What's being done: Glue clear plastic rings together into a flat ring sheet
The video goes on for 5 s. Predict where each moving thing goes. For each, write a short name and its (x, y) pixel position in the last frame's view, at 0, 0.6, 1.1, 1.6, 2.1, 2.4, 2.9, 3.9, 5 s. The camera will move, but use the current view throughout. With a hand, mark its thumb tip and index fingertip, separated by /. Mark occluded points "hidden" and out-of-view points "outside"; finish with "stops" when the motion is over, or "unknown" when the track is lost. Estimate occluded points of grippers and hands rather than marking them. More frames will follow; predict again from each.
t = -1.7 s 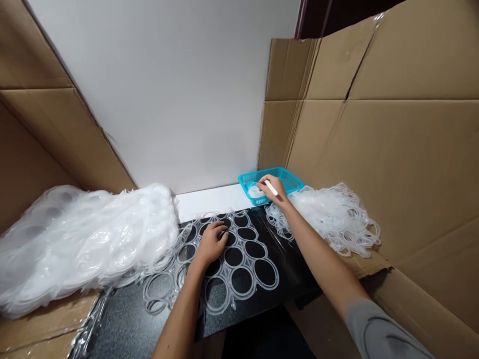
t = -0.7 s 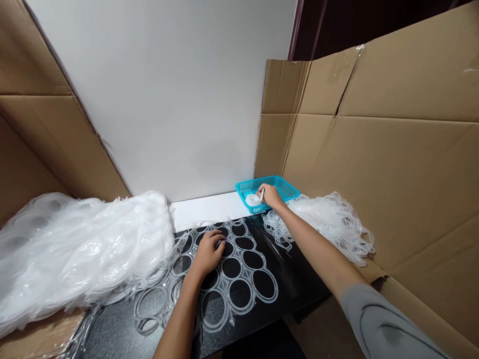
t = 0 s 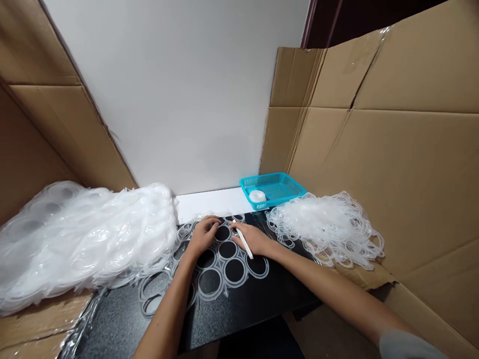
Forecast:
white pen-shaped tool: (244, 242) (240, 218) (241, 219) (235, 226) (229, 237) (233, 228) (256, 211) (250, 216) (237, 227)
left hand: (218, 226)/(223, 225) (221, 244)/(221, 227) (219, 243)/(223, 225) (227, 249)/(230, 250) (223, 247)/(227, 248) (223, 249)/(228, 255) (223, 252)/(225, 260) (215, 232)/(220, 230) (230, 276)/(230, 271)
right hand: (233, 238)/(228, 231) (225, 229)/(225, 234) (229, 233)/(229, 237) (227, 237)/(225, 241) (225, 240)/(220, 241) (227, 229)/(221, 229) (247, 207)/(240, 207) (232, 228)/(228, 231) (226, 239)/(222, 242)

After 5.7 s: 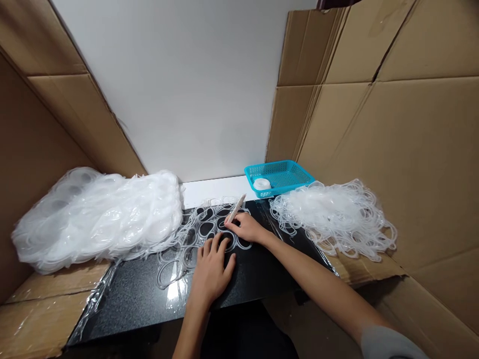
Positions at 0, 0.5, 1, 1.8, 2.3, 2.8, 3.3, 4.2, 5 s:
white pen-shaped tool: (236, 208) (228, 226) (235, 209) (232, 222) (262, 199) (236, 218) (231, 224) (232, 243) (255, 204)
clear plastic ring sheet: (207, 239) (208, 240) (207, 240) (208, 241) (215, 237) (210, 240) (210, 238) (212, 239) (217, 242)
left hand: (231, 254)/(231, 240) (236, 249)/(233, 235) (233, 249)/(232, 241) (236, 252)/(235, 251) (237, 260)/(236, 259) (225, 247)/(228, 237) (224, 261)/(227, 253) (225, 264)/(226, 255) (231, 278)/(235, 260)
right hand: (225, 224)/(223, 227) (223, 230)/(222, 235) (226, 225)/(224, 229) (227, 220)/(221, 222) (250, 194)/(245, 195) (226, 229)/(222, 232) (223, 245)/(221, 248) (227, 239)/(224, 241) (239, 207)/(234, 208)

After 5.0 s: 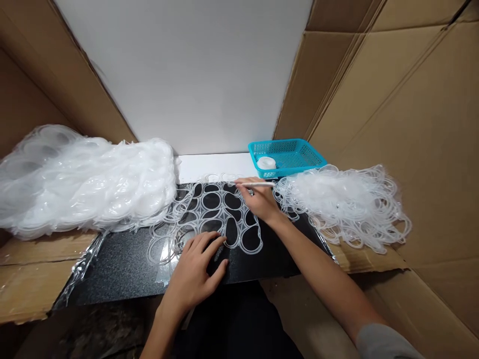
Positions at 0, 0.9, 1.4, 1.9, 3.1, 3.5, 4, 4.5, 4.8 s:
white pen-shaped tool: (256, 184) (222, 209) (221, 214) (225, 229) (219, 199) (223, 198) (223, 196) (248, 172) (247, 174)
clear plastic ring sheet: (210, 221) (208, 221) (208, 221) (207, 223) (201, 226) (203, 226) (204, 228) (212, 227) (210, 225)
left hand: (223, 259)/(229, 241) (211, 256)/(213, 243) (211, 255)/(214, 241) (211, 256)/(212, 249) (212, 250)/(208, 230) (214, 253)/(211, 234) (209, 223)/(210, 223) (207, 187)/(205, 192) (223, 194)/(220, 193)
right hand: (237, 186)/(232, 187) (209, 232)/(207, 236) (210, 234)/(207, 239) (209, 235)/(204, 239) (204, 216)/(200, 219) (207, 213)/(205, 215) (204, 220)/(204, 219) (226, 183)/(224, 185) (225, 181)/(223, 185)

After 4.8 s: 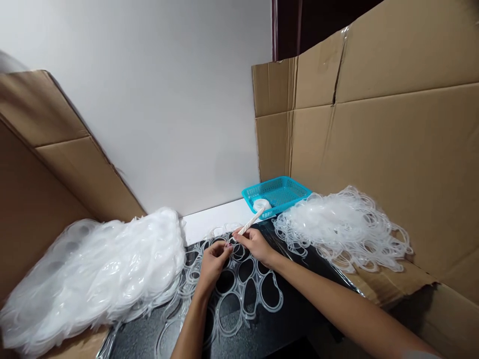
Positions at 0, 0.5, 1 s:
white pen-shaped tool: (250, 222) (248, 224) (251, 236)
left hand: (234, 247)/(231, 246) (215, 245)/(215, 253) (222, 249)/(219, 254)
right hand: (232, 235)/(232, 238) (233, 237)/(234, 240) (227, 248)/(232, 252)

